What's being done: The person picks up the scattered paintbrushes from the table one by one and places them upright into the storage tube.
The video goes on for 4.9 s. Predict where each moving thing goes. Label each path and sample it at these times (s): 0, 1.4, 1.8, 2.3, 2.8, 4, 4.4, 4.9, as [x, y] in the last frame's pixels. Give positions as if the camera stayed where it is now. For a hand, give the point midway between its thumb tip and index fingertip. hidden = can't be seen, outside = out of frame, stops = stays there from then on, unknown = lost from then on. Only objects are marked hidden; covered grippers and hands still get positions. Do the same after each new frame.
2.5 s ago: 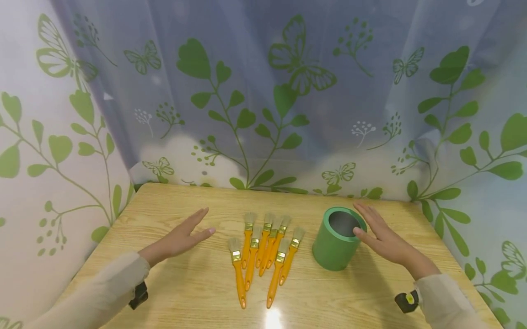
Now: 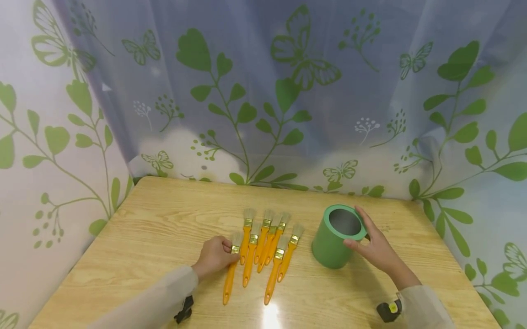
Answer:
orange-handled paintbrush: [231, 268] [257, 229] [278, 200] [309, 191] [318, 199] [334, 221] stops
left hand: [237, 249] [255, 211] [270, 189] [298, 181] [308, 188] [298, 199] [273, 201] [246, 207]

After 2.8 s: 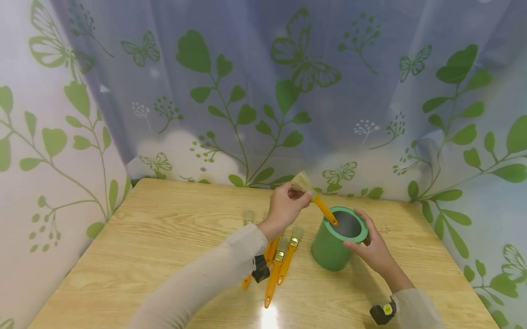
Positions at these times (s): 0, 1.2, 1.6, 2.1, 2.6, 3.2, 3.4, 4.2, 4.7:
orange-handled paintbrush: [318, 201] [334, 223] stops
orange-handled paintbrush: [248, 222] [248, 222] [248, 222] [248, 222] [248, 222] [248, 238] [247, 237] [242, 232] [260, 216]
left hand: [308, 190] [298, 201] [273, 203] [245, 209] [246, 218] [250, 224] [249, 225] [247, 213] [258, 197]

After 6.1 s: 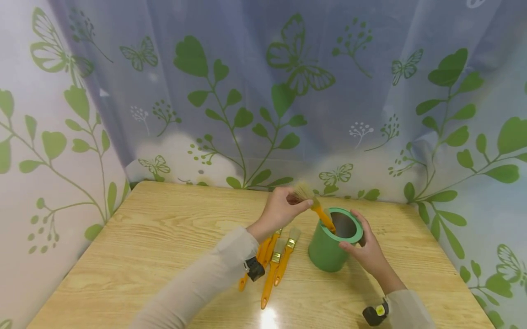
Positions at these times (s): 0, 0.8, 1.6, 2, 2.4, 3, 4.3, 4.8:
orange-handled paintbrush: [318, 208] [340, 233] stops
orange-handled paintbrush: [245, 277] [245, 277] [245, 277] [245, 277] [245, 277] [247, 256] [251, 234] [276, 215]
left hand: [309, 201] [296, 205] [259, 217] [251, 225] [251, 232] [253, 238] [256, 217] [276, 197]

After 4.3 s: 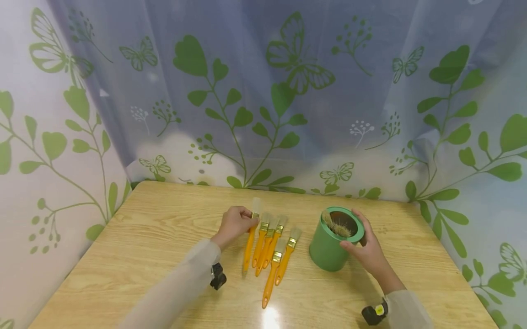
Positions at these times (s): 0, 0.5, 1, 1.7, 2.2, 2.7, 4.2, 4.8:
orange-handled paintbrush: [251, 234] [277, 214] [293, 201] [314, 200] [325, 213] [343, 220] stops
left hand: [257, 216] [276, 196] [289, 186] [305, 188] [318, 201] [305, 202] [264, 222] [265, 225]

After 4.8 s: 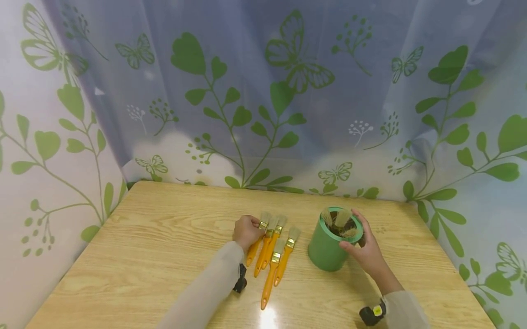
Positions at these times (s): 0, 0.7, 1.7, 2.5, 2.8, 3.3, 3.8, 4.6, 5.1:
orange-handled paintbrush: [256, 240] [251, 237] [265, 206] [311, 197] [322, 203] [334, 218] [331, 222] stops
left hand: [263, 225] [256, 221] [264, 192] [305, 188] [318, 194] [329, 206] [302, 206] [267, 216] [270, 228]

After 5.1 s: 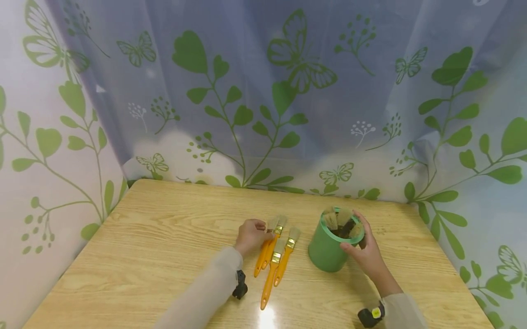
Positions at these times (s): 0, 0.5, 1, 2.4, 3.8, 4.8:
orange-handled paintbrush: [263, 249] [262, 249] [259, 245] [279, 210] [329, 217] [339, 224]
left hand: [270, 227] [271, 230] [266, 227] [277, 196] [322, 208] [278, 212]

